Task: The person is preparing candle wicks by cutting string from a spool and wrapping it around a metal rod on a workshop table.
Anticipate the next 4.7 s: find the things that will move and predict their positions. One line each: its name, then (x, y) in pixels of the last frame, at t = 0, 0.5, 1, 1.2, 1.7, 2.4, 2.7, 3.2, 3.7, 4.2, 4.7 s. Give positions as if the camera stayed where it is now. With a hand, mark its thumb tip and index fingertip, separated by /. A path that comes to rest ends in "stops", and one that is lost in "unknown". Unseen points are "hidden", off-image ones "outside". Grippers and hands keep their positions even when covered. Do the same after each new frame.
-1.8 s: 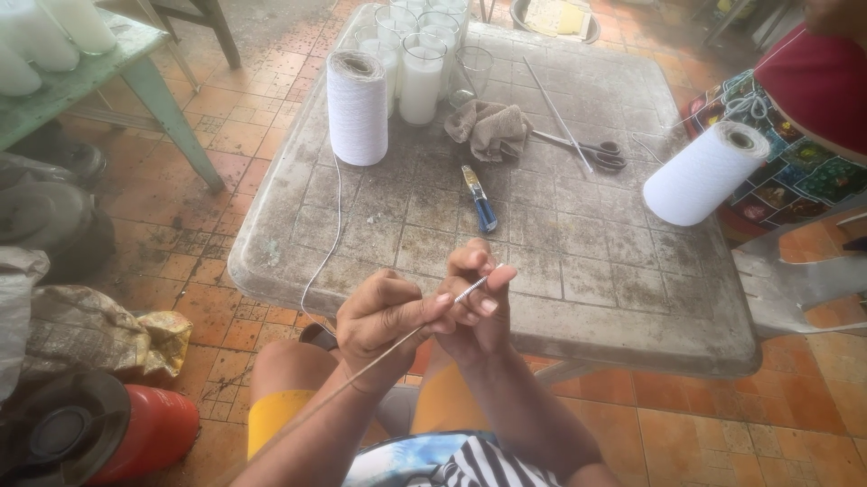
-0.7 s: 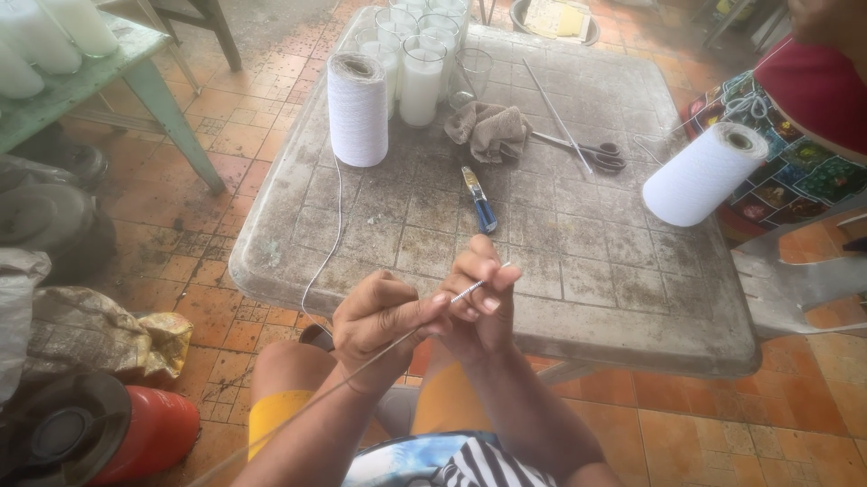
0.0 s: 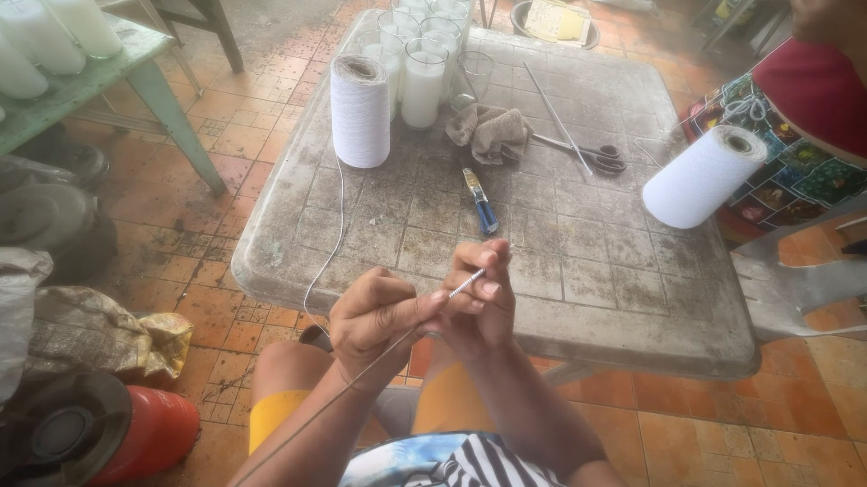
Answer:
right hand: (509, 262)/(503, 246) (515, 264)/(507, 257) (522, 263)/(509, 262) (527, 269)/(510, 260) (520, 262)/(502, 234) (523, 258)/(514, 249) (524, 263)/(504, 229) (524, 264)/(508, 237) (523, 262)/(511, 240) (525, 261)/(517, 237) (523, 255)/(513, 231)

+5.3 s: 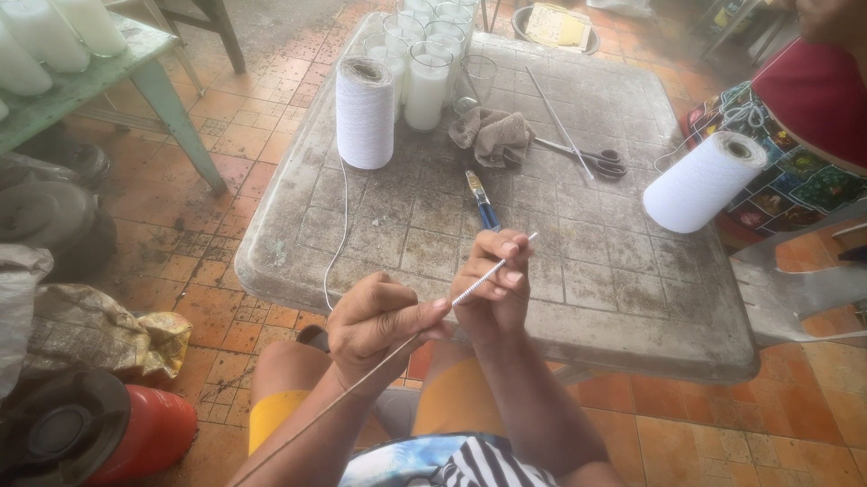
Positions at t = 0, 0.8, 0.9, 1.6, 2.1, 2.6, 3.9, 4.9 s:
thin metal rod with string-wrapped end: (412, 338) (405, 336) (407, 332) (400, 338) (399, 336) (400, 332) (406, 335) (167, 278)
white wick string: (337, 254) (338, 245) (338, 244) (332, 244) (313, 253) (320, 248) (351, 236) (271, 209)
left hand: (444, 331)/(448, 307) (436, 326)/(438, 301) (437, 326)/(438, 302) (432, 325)/(434, 302) (425, 323)/(420, 303) (428, 321)/(424, 302) (443, 327)/(443, 304) (218, 250)/(226, 231)
right hand: (532, 252)/(525, 240) (523, 251)/(511, 228) (522, 248)/(517, 236) (522, 240)/(509, 228) (514, 232)/(502, 214) (524, 241)/(512, 230) (540, 239)/(532, 237) (285, 188)/(280, 188)

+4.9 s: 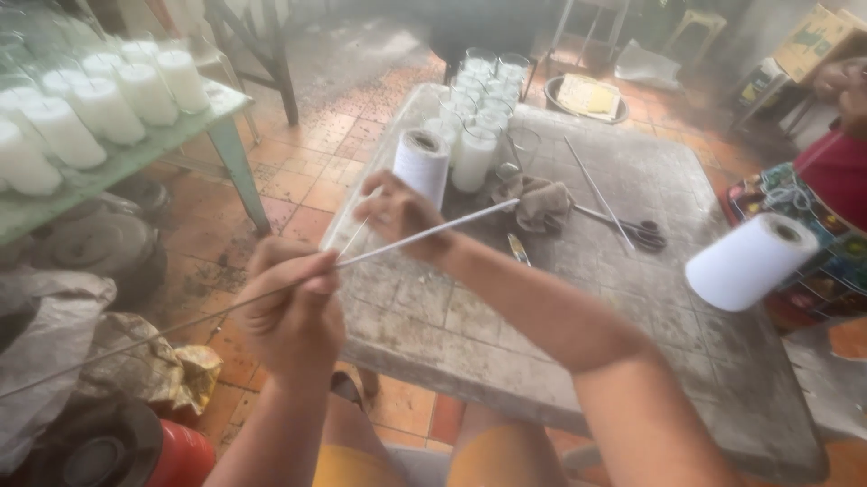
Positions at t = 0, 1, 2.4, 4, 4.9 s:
thin metal rod with string-wrapped end: (278, 289) (56, 322) hidden (84, 287) (397, 286)
white wick string: (355, 237) (263, 255) (174, 270) (449, 423) (421, 253)
left hand: (323, 271)/(330, 254) (126, 310)/(124, 294) outside (76, 295)/(69, 286) (433, 284)/(441, 278)
right hand: (360, 218)/(356, 217) (415, 111)/(417, 115) (509, 34)/(501, 35) (495, 38)/(512, 59) (516, 290)/(514, 282)

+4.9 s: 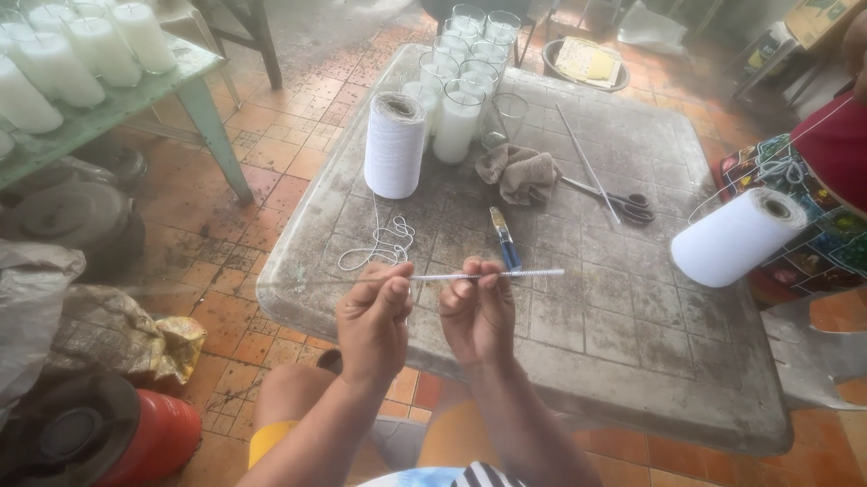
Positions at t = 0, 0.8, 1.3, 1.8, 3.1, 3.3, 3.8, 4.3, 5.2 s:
thin metal rod with string-wrapped end: (363, 280) (415, 364) (418, 365) (418, 368) (423, 363) (419, 360) (417, 354) stops
left hand: (401, 276)/(410, 268) (449, 349)/(449, 333) (451, 360)/(448, 337) (447, 357)/(447, 338) (445, 361)/(451, 338) (440, 362)/(444, 338) (438, 357)/(441, 335) (438, 352)/(441, 330) (432, 353)/(435, 332)
right hand: (489, 276)/(486, 268) (523, 303)/(502, 299) (516, 312)/(498, 302) (516, 313)/(497, 307) (517, 300)/(507, 297) (516, 307)/(498, 294) (502, 302)/(486, 262) (499, 301)/(482, 256) (512, 309)/(489, 289)

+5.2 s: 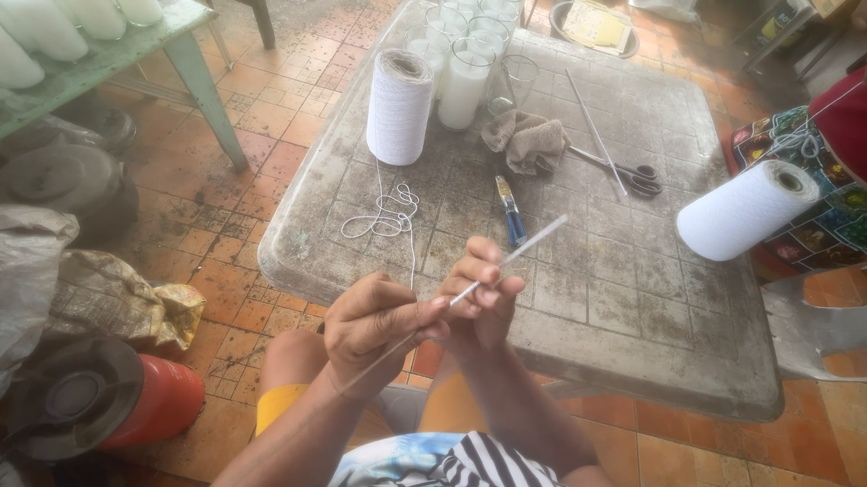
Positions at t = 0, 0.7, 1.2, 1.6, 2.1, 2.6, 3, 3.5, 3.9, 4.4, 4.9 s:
right hand: (523, 284)/(500, 263) (510, 267)/(503, 261) (511, 268)/(502, 270) (508, 266)/(503, 260) (514, 271)/(502, 266) (515, 265)/(501, 263) (518, 270)/(506, 264) stops

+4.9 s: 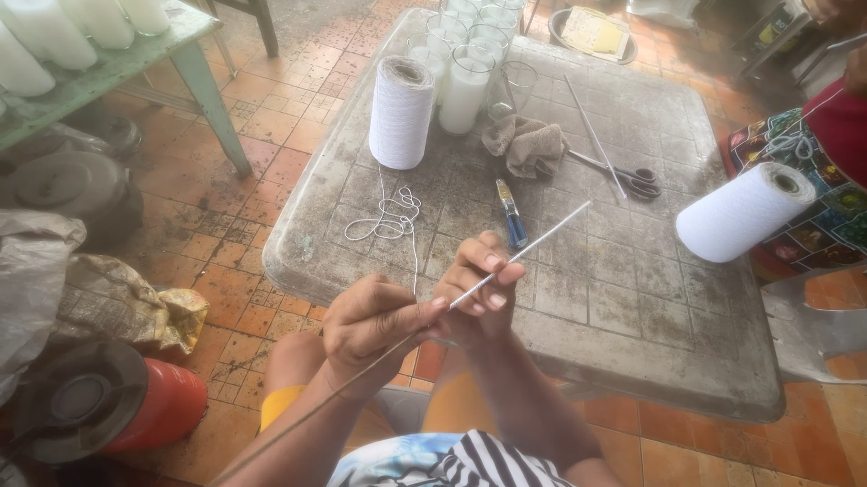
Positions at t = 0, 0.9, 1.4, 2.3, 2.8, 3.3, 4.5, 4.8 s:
right hand: (521, 271)/(508, 268) (518, 268)/(505, 266) (519, 272)/(506, 269) (511, 269)/(506, 259) (514, 269)/(504, 268) (521, 272)/(504, 269) (508, 274)/(499, 265) (514, 281)/(490, 239)

